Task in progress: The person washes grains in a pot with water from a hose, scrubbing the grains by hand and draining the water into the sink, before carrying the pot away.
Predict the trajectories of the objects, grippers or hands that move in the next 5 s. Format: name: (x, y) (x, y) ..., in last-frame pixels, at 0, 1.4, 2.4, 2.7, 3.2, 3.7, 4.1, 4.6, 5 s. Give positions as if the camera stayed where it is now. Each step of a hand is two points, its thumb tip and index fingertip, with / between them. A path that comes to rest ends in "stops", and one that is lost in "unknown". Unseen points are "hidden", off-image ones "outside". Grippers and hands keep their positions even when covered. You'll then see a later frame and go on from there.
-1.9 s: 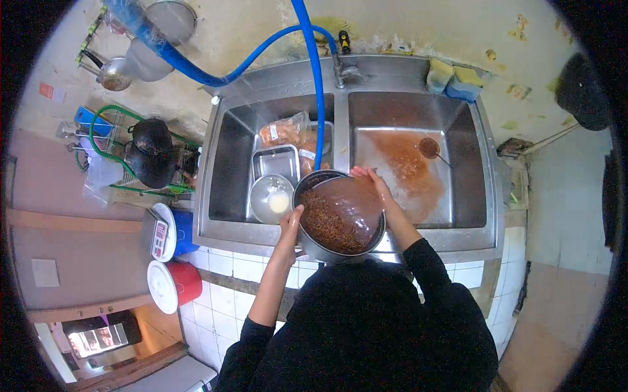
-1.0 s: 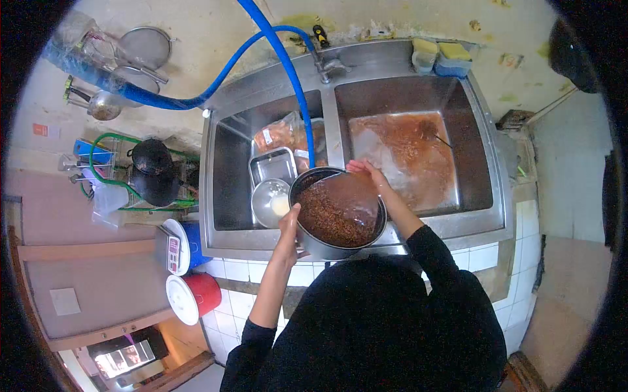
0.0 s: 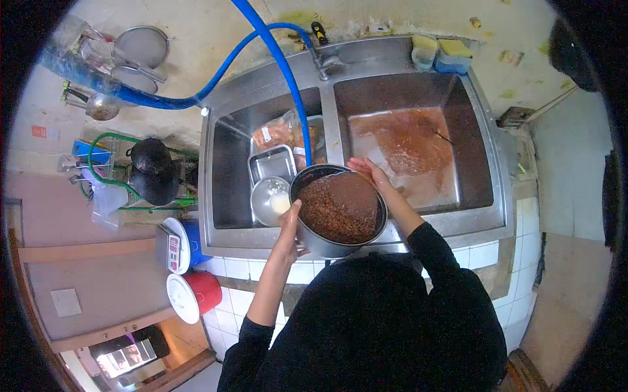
blue water hose: (286, 69) (286, 69) (286, 69) (292, 40) (288, 17) (288, 23) (289, 32) (295, 41) (286, 34)
left hand: (299, 201)/(290, 212) (299, 200)/(291, 212) (308, 162)/(303, 156) (318, 154)/(317, 157) (337, 161)/(340, 159) (337, 161)/(338, 161) stops
right hand: (367, 156)/(351, 160) (368, 157)/(353, 162) (369, 157)/(359, 167) (368, 157)/(361, 167) (361, 162)/(361, 171) (334, 206)/(342, 179) (331, 222)/(319, 197) (328, 222)/(318, 192) (327, 204)/(324, 190)

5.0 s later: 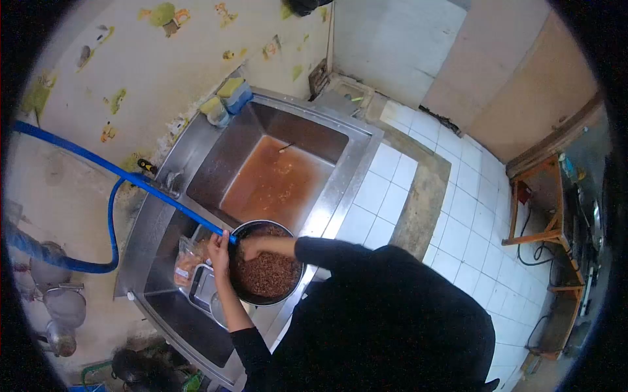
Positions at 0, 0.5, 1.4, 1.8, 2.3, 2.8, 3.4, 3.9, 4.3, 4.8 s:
blue water hose: (122, 173) (116, 168) (104, 169) (127, 191) (131, 197) (130, 196) (134, 204) stops
right hand: (255, 265)/(244, 260) (257, 271)/(245, 264) (255, 258)/(249, 254) (278, 283)/(249, 274) (271, 259)/(247, 250) (267, 274)/(246, 267) (274, 260)/(261, 259) (259, 268)/(253, 263) (259, 276)/(250, 270) (271, 255)/(250, 241)

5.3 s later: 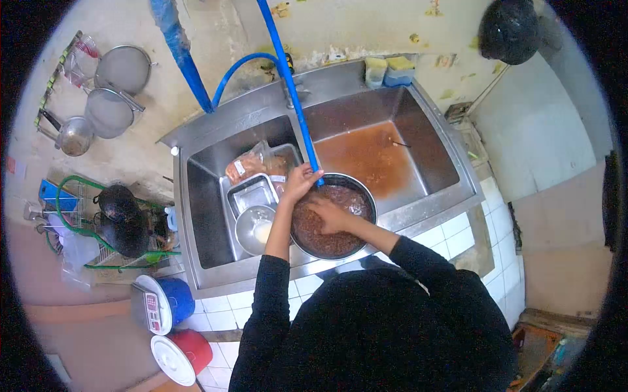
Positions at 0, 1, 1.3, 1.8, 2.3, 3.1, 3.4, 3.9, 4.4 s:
right hand: (315, 230)/(305, 204) (324, 228)/(320, 217) (324, 230)/(313, 220) (336, 224)/(325, 220) (319, 225)/(316, 219) (324, 224)/(311, 222) (325, 214)/(309, 212) (328, 244)/(312, 235) (328, 221)/(315, 196)

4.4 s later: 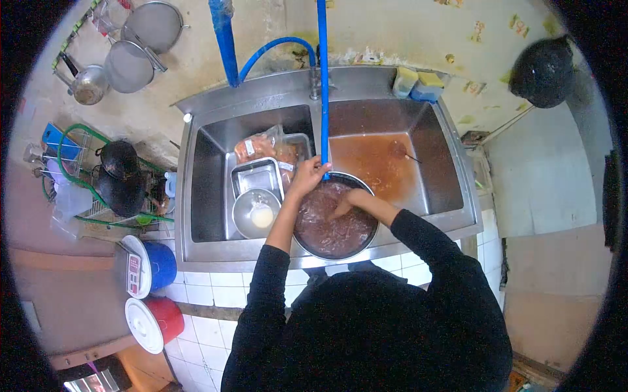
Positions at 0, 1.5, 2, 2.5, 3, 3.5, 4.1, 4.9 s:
blue water hose: (325, 80) (321, 78) (319, 82) (322, 84) (324, 83) (321, 74) (309, 61) (236, 70)
left hand: (330, 165)/(328, 163) (329, 167)/(328, 165) (331, 167)/(329, 166) (330, 166)/(328, 164) (332, 167)/(329, 164) (333, 167)/(332, 166) (336, 163)/(331, 157) (329, 175)/(318, 177)
right hand: (329, 220)/(320, 192) (332, 219)/(332, 213) (320, 220)/(321, 214) (324, 209)/(317, 201) (332, 220)/(329, 202) (312, 223)/(309, 213) (324, 219)/(316, 212) (301, 226)/(292, 218)

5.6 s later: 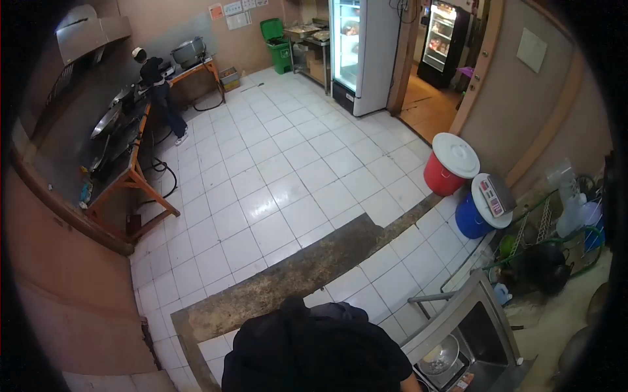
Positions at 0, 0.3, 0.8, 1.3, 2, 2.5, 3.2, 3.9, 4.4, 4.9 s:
left hand: outside outside outside outside outside (424, 390)/(414, 386) outside outside outside outside
right hand: (411, 356)/(422, 354) (411, 369)/(422, 368) outside outside outside (402, 390)/outside outside outside outside outside

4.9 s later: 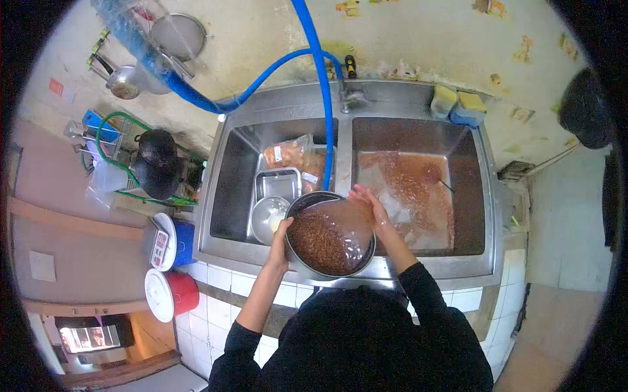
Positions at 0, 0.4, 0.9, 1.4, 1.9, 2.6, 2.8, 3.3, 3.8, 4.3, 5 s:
left hand: (289, 219)/(302, 219) (291, 218)/(301, 220) (295, 218)/(301, 222) (295, 218)/(299, 220) (298, 219)/(305, 221) (300, 217)/(305, 219) (300, 217)/(307, 219) (300, 218)/(305, 221) (301, 218)/(306, 223) (300, 246)/(307, 245) (291, 255)/(305, 238)
right hand: (369, 189)/(355, 187) (369, 187)/(356, 185) (371, 188)/(360, 186) (372, 187)/(360, 186) (372, 186)/(360, 187) (372, 187)/(362, 188) (373, 187)/(362, 187) (372, 186)/(362, 187) (372, 188)/(365, 188) (375, 201)/(360, 211) (374, 214)/(362, 202)

